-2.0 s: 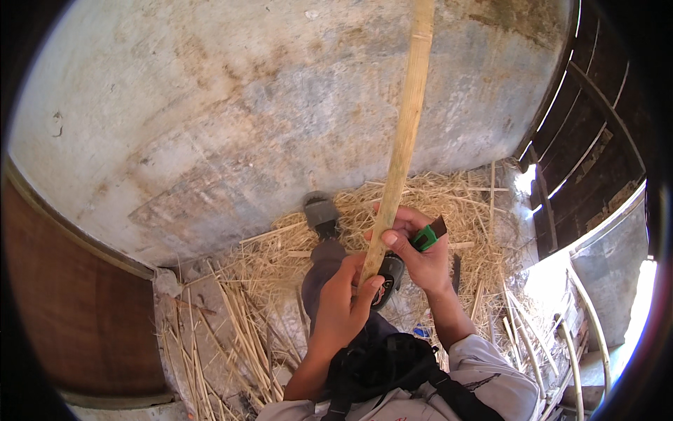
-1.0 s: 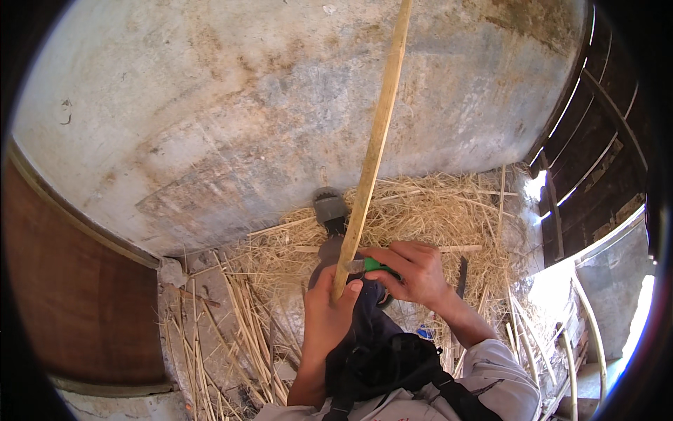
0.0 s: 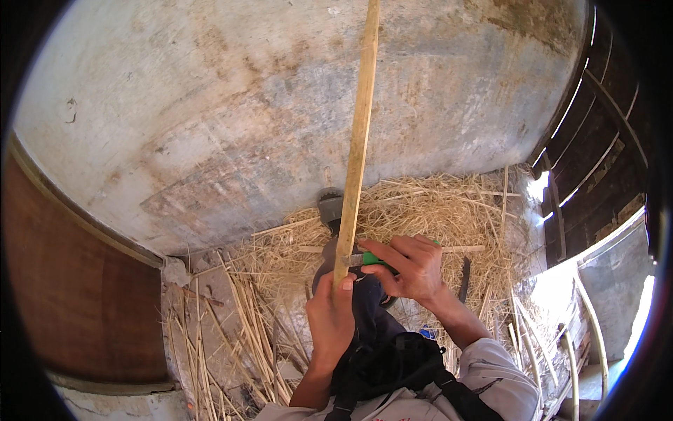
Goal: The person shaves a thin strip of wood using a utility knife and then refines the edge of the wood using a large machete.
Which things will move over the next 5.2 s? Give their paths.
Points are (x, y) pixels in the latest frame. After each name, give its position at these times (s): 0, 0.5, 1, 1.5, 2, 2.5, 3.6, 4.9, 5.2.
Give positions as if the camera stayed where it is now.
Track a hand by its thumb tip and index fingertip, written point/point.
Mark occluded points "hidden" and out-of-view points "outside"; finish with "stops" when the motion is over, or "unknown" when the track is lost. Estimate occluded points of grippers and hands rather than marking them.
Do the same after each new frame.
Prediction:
long bamboo strip: (357, 149) (338, 164) (357, 162) (349, 160) (379, 162) (386, 163) (408, 198) (402, 185) (395, 186)
green utility knife: (369, 259) (390, 254) (366, 276) (365, 266) (417, 227) (380, 270) (429, 191) (409, 232) (407, 226)
left hand: (344, 280)/(353, 281) (323, 288)/(346, 302) (336, 289)/(353, 309) (342, 291)/(346, 300) (349, 302)/(344, 303) (355, 305)/(350, 308) (351, 325)/(342, 329) (362, 308)/(355, 293) (352, 307)/(349, 300)
right hand: (371, 259)/(371, 236) (380, 264)/(380, 242) (366, 286)/(364, 262) (362, 277)/(363, 253) (406, 232)/(402, 221) (373, 283)/(376, 258) (414, 187)/(401, 181) (394, 242)/(404, 222) (395, 236)/(404, 213)

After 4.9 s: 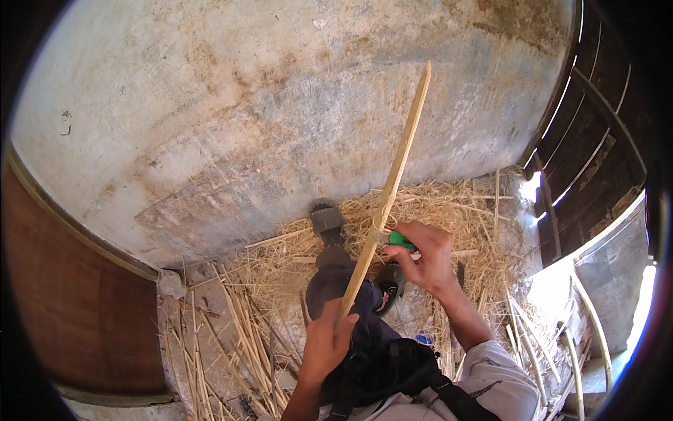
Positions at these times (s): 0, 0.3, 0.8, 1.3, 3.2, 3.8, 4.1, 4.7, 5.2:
long bamboo strip: (390, 195) (383, 196) (393, 227) (388, 216) (365, 170) (394, 192) (358, 174) (383, 176) (397, 209)
green utility knife: (397, 240) (395, 234) (458, 179) (412, 233) (363, 285) (435, 205) (388, 271) (377, 276) (427, 187)
left hand: (354, 315)/(347, 302) (344, 315)/(341, 308) (350, 339)/(342, 335) (348, 321)/(341, 315) (338, 304)/(344, 311) (346, 328)/(348, 331) (333, 314)/(338, 320) (344, 323)/(345, 330) (349, 339)/(349, 348)
right hand: (382, 250)/(392, 230) (383, 245)/(392, 222) (459, 169)/(445, 172) (389, 233)/(382, 230) (359, 297)/(363, 274) (426, 204)/(425, 200) (380, 281)/(384, 264) (369, 287)/(375, 267) (419, 189)/(422, 185)

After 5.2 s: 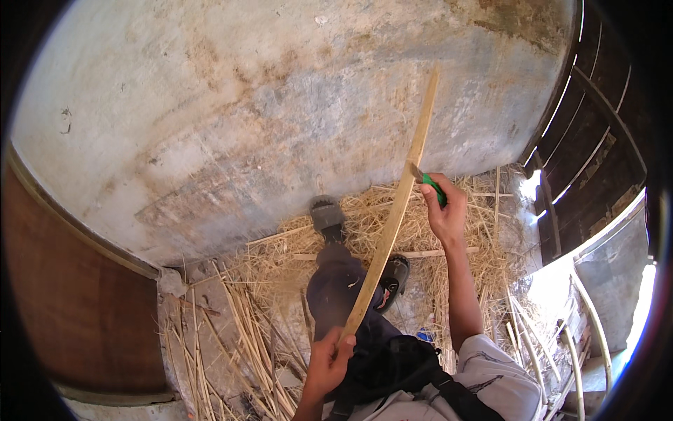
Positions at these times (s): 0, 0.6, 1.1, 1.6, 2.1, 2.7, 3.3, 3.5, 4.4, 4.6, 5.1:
long bamboo strip: (399, 206) (408, 205) (405, 195) (383, 176) (369, 179) (368, 207) (330, 223) (345, 191) (397, 175) (386, 179) (373, 171)
green utility knife: (429, 184) (430, 211) (426, 213) (369, 280) (366, 267) (398, 190) (438, 186) (426, 224) (416, 209) (408, 214) (368, 283)
left hand: (351, 336)/(351, 345) (343, 333)/(340, 338) (342, 319)/(335, 310) (342, 308)/(337, 298) (337, 311)/(330, 298) (339, 328)/(334, 320) (317, 336)/(322, 330) (319, 325)/(327, 318) (354, 318)/(357, 306) (350, 317)/(349, 303) (343, 305)/(342, 292)
right hand: (421, 186)/(424, 182) (408, 205)/(396, 198) (402, 210)/(389, 202) (363, 291)/(367, 272) (363, 277)/(366, 257) (394, 194)/(398, 184) (433, 188)/(431, 187) (419, 229)/(424, 224) (390, 213)/(378, 204) (390, 219)/(380, 209) (362, 295)/(357, 268)

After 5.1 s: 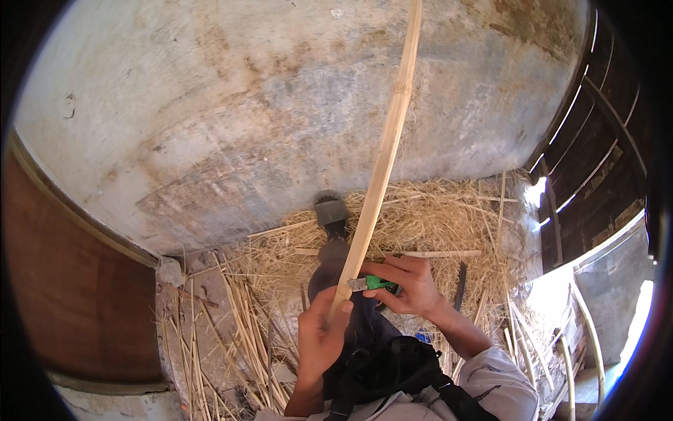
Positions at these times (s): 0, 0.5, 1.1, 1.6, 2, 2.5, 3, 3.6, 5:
long bamboo strip: (383, 168) (375, 166) (371, 189) (384, 218) (364, 196) (373, 179) (381, 186) (362, 176) (412, 191)
green utility knife: (373, 282) (372, 276) (388, 230) (444, 166) (403, 219) (398, 251) (402, 231) (368, 285) (437, 188)
left hand: (347, 303)/(346, 290) (346, 298)/(343, 286) (347, 315)/(345, 305) (348, 342)/(348, 336) (324, 310)/(350, 327) (342, 301)/(358, 310) (354, 306)/(365, 296) (340, 306)/(353, 311) (367, 328)/(360, 331)
right hand: (366, 294)/(362, 266) (365, 286)/(363, 259) (380, 238)/(380, 217) (444, 164)/(432, 164) (406, 222)/(396, 225) (385, 260)/(378, 241) (372, 244)/(369, 222) (366, 297)/(368, 276) (439, 190)/(431, 196)

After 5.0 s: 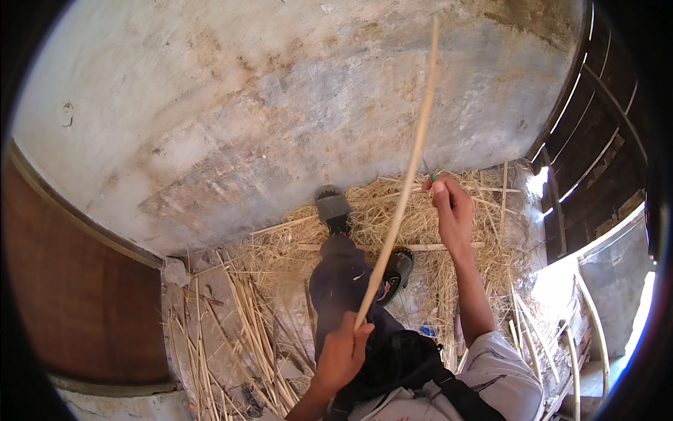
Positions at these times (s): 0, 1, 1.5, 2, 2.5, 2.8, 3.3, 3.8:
long bamboo strip: (408, 184) (355, 171) (378, 171) (381, 165) (378, 165) (371, 164) (362, 169) (379, 182)
green utility knife: (433, 180) (370, 260) (394, 231) (398, 232) (371, 273) (368, 270) (368, 251) (411, 173)
left hand: (366, 324)/(360, 327) (347, 307)/(343, 310) (352, 311)/(349, 311) (351, 294)/(351, 295) (349, 297)/(355, 303) (347, 297)/(350, 301) (342, 301)/(345, 308) (339, 318)/(337, 320)
right hand: (436, 183)/(428, 188) (365, 268)/(369, 250) (385, 238)/(372, 225) (368, 241)/(361, 229) (367, 285)/(375, 266) (365, 282)/(373, 264) (363, 262)/(373, 245) (403, 176)/(409, 170)

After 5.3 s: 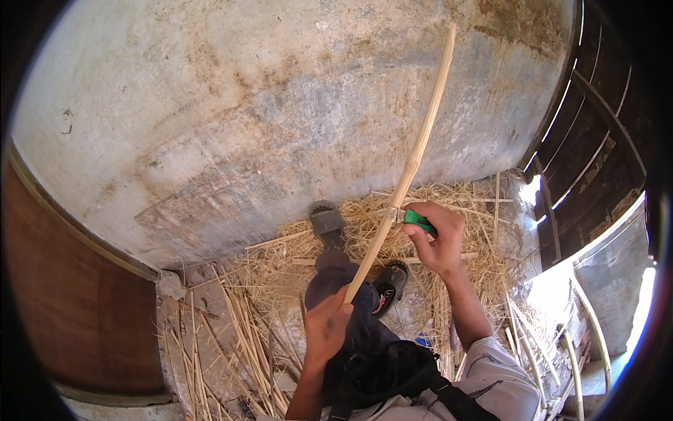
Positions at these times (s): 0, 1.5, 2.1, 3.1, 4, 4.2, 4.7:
long bamboo strip: (407, 179) (377, 208) (371, 207) (395, 215) (375, 188) (357, 181) (357, 180)
green utility knife: (413, 219) (401, 205) (395, 200) (416, 213) (399, 226) (364, 287) (358, 287)
left hand: (348, 306)/(346, 287) (341, 318)/(337, 299) (338, 319)/(331, 302) (341, 318)/(362, 312) (337, 314)/(344, 325) (331, 309)/(337, 320) (332, 309)/(337, 322)
right hand: (399, 227)/(407, 212) (390, 205)/(398, 197) (385, 201)/(394, 192) (393, 209)/(385, 215) (398, 228)/(387, 221) (361, 297)/(366, 277) (355, 299)/(359, 278)

